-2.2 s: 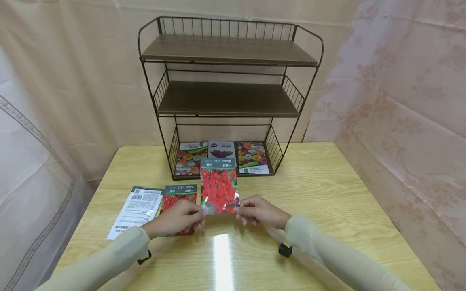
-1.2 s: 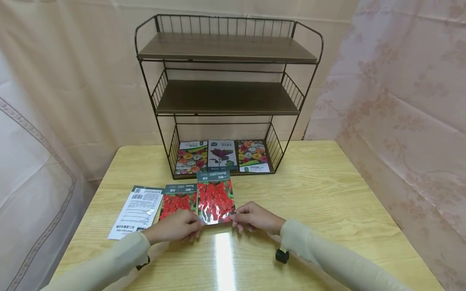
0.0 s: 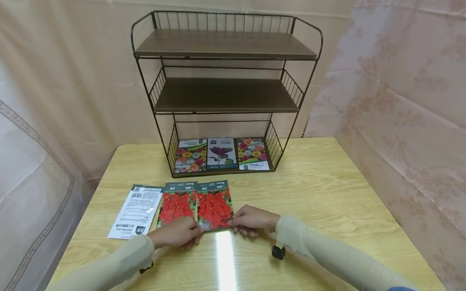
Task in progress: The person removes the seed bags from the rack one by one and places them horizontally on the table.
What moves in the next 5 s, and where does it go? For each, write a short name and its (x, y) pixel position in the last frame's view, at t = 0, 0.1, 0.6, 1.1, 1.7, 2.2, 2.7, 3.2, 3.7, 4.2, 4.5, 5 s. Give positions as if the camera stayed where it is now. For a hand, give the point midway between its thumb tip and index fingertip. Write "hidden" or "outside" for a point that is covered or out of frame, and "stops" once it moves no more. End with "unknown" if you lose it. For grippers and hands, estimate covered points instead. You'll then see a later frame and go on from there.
left hand: (201, 237) (201, 236) (199, 231) (189, 192) (181, 174) (180, 173) (180, 172) (179, 174) (176, 177) (179, 175) stops
right hand: (234, 229) (234, 230) (238, 231) (230, 205) (212, 177) (202, 167) (201, 165) (202, 171) (201, 172) (202, 176) (204, 174) (208, 175)

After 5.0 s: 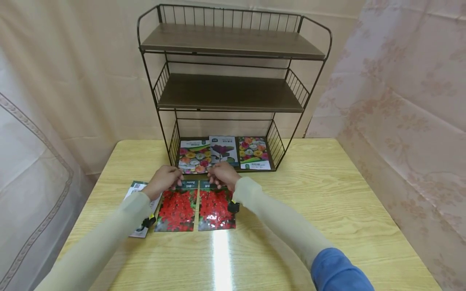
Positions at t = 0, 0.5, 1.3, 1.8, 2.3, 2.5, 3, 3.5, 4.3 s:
multicolored flower seed packet: (195, 157) (198, 158) (208, 163) (211, 166) (216, 168) (218, 171) (224, 175) (228, 178) (235, 183)
left hand: (183, 175) (187, 176) (196, 182) (200, 186) (206, 191) (208, 194) (214, 201) (217, 204) (222, 210)
right hand: (209, 173) (213, 175) (223, 181) (227, 184) (234, 187) (236, 190) (243, 195) (247, 199) (253, 205)

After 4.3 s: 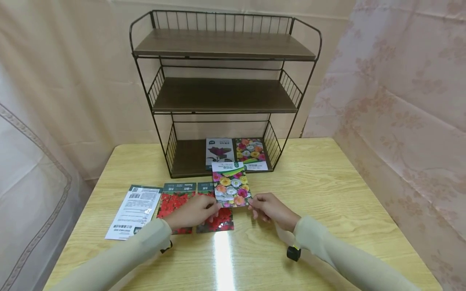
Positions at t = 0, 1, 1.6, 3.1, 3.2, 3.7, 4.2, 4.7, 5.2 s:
multicolored flower seed packet: (232, 184) (243, 192) (248, 197) (250, 201) stops
left hand: (219, 211) (231, 220) (235, 225) (236, 229) (236, 228) (232, 226) (227, 215) (216, 186) (205, 168)
right hand: (250, 206) (263, 212) (267, 218) (269, 223) (270, 223) (271, 223) (271, 216) (261, 192) (245, 171)

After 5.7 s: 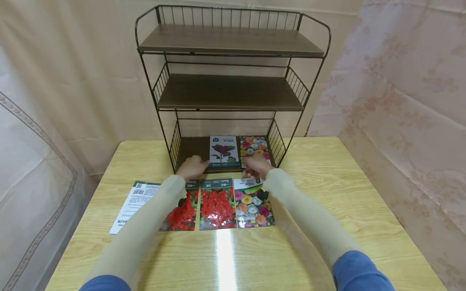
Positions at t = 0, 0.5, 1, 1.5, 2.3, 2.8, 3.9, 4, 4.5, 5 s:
purple plant seed packet: (224, 151) (224, 151) (224, 153) (224, 155) (224, 156) (224, 156) (239, 168) (240, 169) (248, 175) (258, 180)
left hand: (208, 164) (212, 168) (215, 169) (214, 171) (215, 176) (217, 177) (229, 191) (231, 193) (240, 201) (250, 209)
right hand: (242, 162) (238, 164) (238, 166) (237, 169) (239, 171) (242, 172) (258, 187) (260, 189) (269, 196) (279, 202)

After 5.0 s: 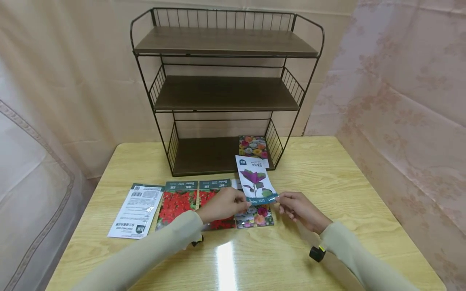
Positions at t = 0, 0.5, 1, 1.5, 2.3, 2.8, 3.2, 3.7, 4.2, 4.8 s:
purple plant seed packet: (256, 179) (264, 184) (273, 190) (279, 192) (284, 197) (287, 199) (289, 198) (288, 199) stops
left hand: (248, 208) (256, 215) (265, 219) (271, 220) (277, 224) (277, 224) (278, 224) (277, 222) (259, 199) (233, 174)
right hand: (277, 202) (286, 206) (296, 210) (300, 213) (307, 216) (309, 216) (310, 218) (313, 221) (304, 207) (277, 180)

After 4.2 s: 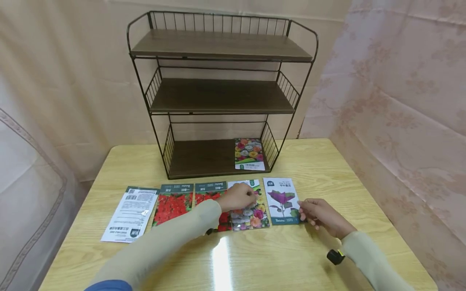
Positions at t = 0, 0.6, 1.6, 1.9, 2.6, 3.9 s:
left hand: (255, 201) (229, 176) (233, 169) (233, 169) (230, 166) (238, 171)
right hand: (300, 208) (273, 182) (262, 169) (262, 166) (258, 171) (261, 174)

